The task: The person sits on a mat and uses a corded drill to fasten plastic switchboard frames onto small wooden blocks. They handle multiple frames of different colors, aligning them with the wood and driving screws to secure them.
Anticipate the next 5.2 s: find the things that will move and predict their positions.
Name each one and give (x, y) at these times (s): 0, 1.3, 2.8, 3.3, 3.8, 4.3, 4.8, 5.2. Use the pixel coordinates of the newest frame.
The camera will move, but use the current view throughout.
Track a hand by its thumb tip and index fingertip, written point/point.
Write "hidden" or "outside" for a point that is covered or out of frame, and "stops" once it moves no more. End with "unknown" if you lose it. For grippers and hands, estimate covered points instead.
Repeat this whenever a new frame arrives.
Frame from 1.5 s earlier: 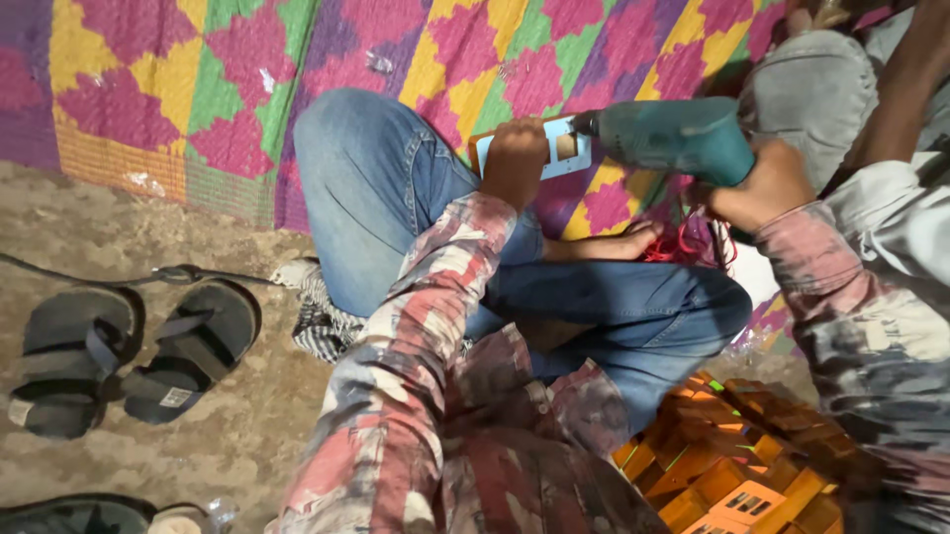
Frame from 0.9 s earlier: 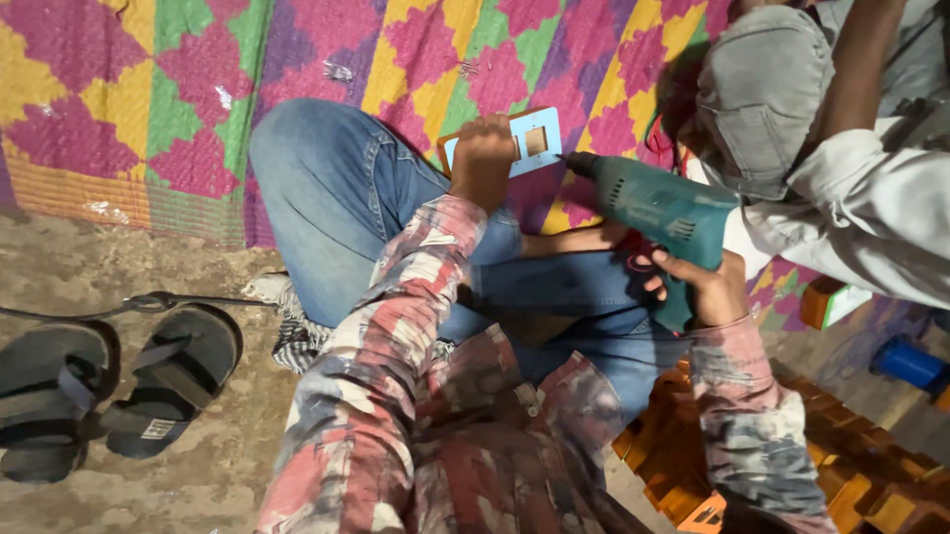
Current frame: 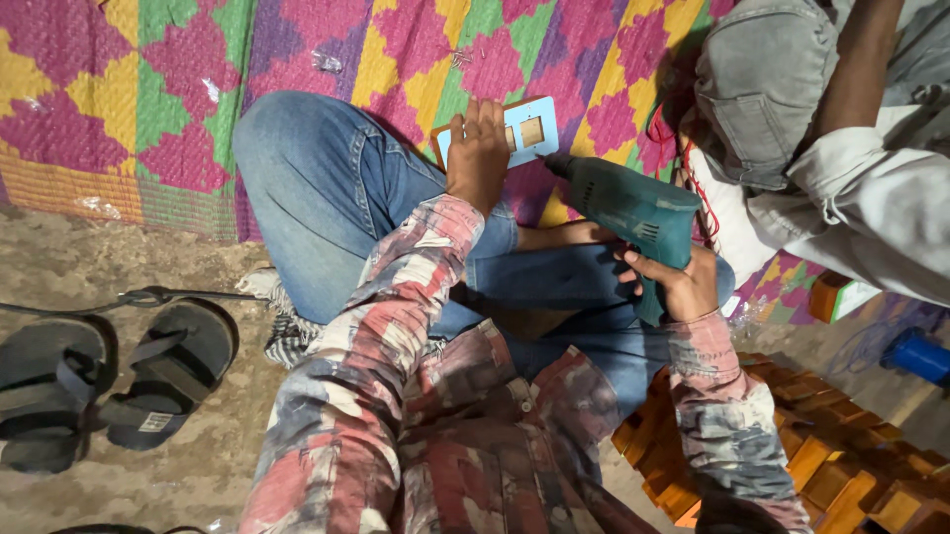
teal corded drill: (635, 208) (626, 189) (662, 259) (652, 269) (653, 263) (651, 264) (650, 262) (654, 230)
light blue switchboard frame on wooden block: (497, 136) (494, 142) (496, 141) (502, 147) (504, 148) (505, 151) stops
left hand: (493, 138)/(491, 102) (499, 134)/(490, 108) (486, 165)/(492, 116) (497, 187)/(485, 120) (498, 189)/(488, 120) (498, 191)/(488, 123) (500, 190)/(490, 122) (499, 192)/(492, 131)
right hand: (632, 256)/(630, 246) (649, 244)/(646, 240) (659, 305)/(651, 287) (645, 302)/(635, 291) (647, 295)/(643, 281) (645, 296)/(642, 282) (647, 298)/(642, 281) (654, 277)/(645, 254)

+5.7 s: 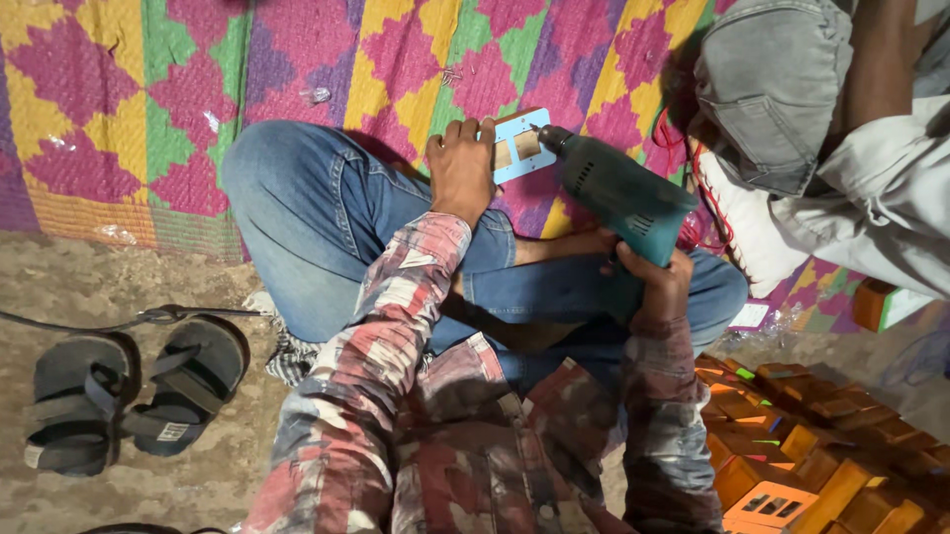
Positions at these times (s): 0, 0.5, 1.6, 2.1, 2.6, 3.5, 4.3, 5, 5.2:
teal corded drill: (625, 197) (622, 188) (627, 158) (629, 152) (633, 177) (643, 146) (640, 237) (618, 317) (618, 328)
light blue switchboard frame on wooden block: (494, 150) (497, 150) (495, 144) (493, 149) (489, 155) (495, 153) (500, 151) (478, 177) (478, 177)
left hand: (493, 183)/(488, 121) (495, 184)/(490, 120) (494, 179)/(492, 114) (491, 166)/(495, 120) (492, 152)/(495, 130) (498, 152)/(501, 129) (493, 171)/(501, 123) (494, 153)/(507, 142) (497, 156)/(503, 144)
right hand: (624, 248)/(622, 231) (620, 243)/(614, 228) (652, 214)/(656, 192) (652, 211)/(667, 194) (637, 231)/(640, 214) (665, 208)/(662, 189) (642, 288)/(652, 282) (616, 367)/(613, 349) (617, 379)/(610, 359)

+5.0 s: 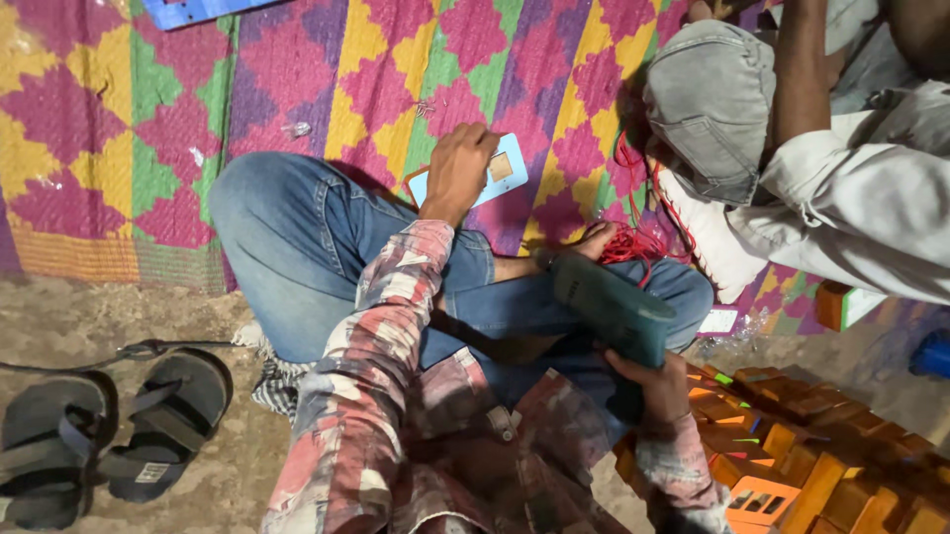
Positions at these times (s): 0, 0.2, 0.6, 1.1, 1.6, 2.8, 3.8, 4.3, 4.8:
teal corded drill: (612, 309) (613, 319) (616, 316) (607, 326) (614, 292) (597, 240) (587, 194) (634, 219) (649, 285)
light blue switchboard frame on wooden block: (466, 175) (466, 175) (466, 175) (466, 175) (471, 173) (472, 167) (471, 160) (473, 159) (519, 149)
left hand: (482, 156)/(494, 144) (486, 159)/(490, 147) (496, 152)/(486, 143) (458, 120)/(444, 122) (494, 207)/(466, 149) (488, 196)/(475, 145) (478, 154)/(473, 133) (475, 165)/(472, 132) (473, 187)/(474, 138)
right hand: (613, 358)/(609, 340) (615, 369)/(607, 350) (616, 366)/(610, 348) (607, 373)/(604, 354) (612, 338)/(609, 320) (595, 292)/(595, 276) (626, 241)/(647, 231) (640, 269)/(635, 254) (635, 329)/(632, 308)

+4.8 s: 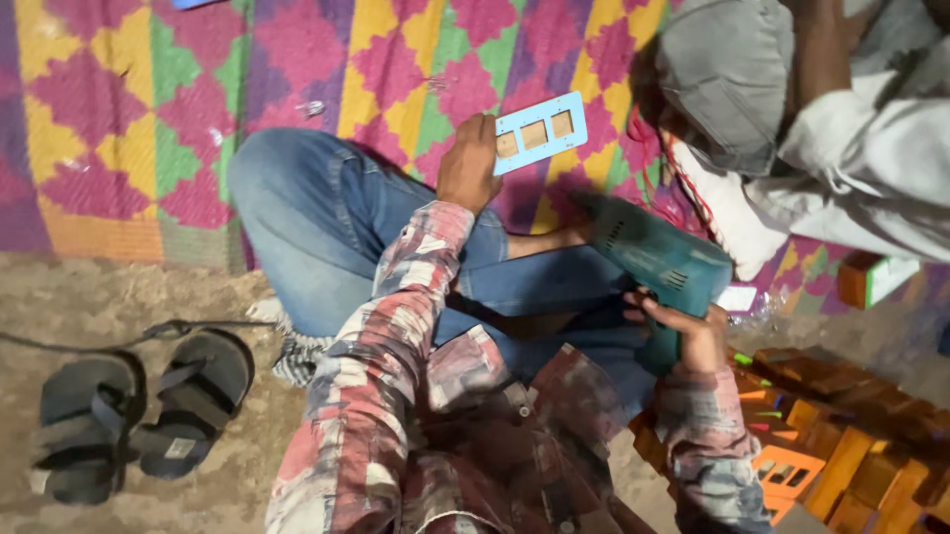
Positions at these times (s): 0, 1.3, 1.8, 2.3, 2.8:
teal corded drill: (663, 260) (590, 185) (592, 168) (595, 169) (597, 161)
left hand: (489, 172)/(491, 124) (482, 158)/(486, 130) (479, 155)/(485, 130) (484, 156)/(490, 132) (492, 160)/(495, 136)
right hand: (650, 302)/(647, 284) (592, 233)/(599, 227) (592, 218)/(602, 212) (595, 220)/(605, 211) (600, 215)/(619, 197)

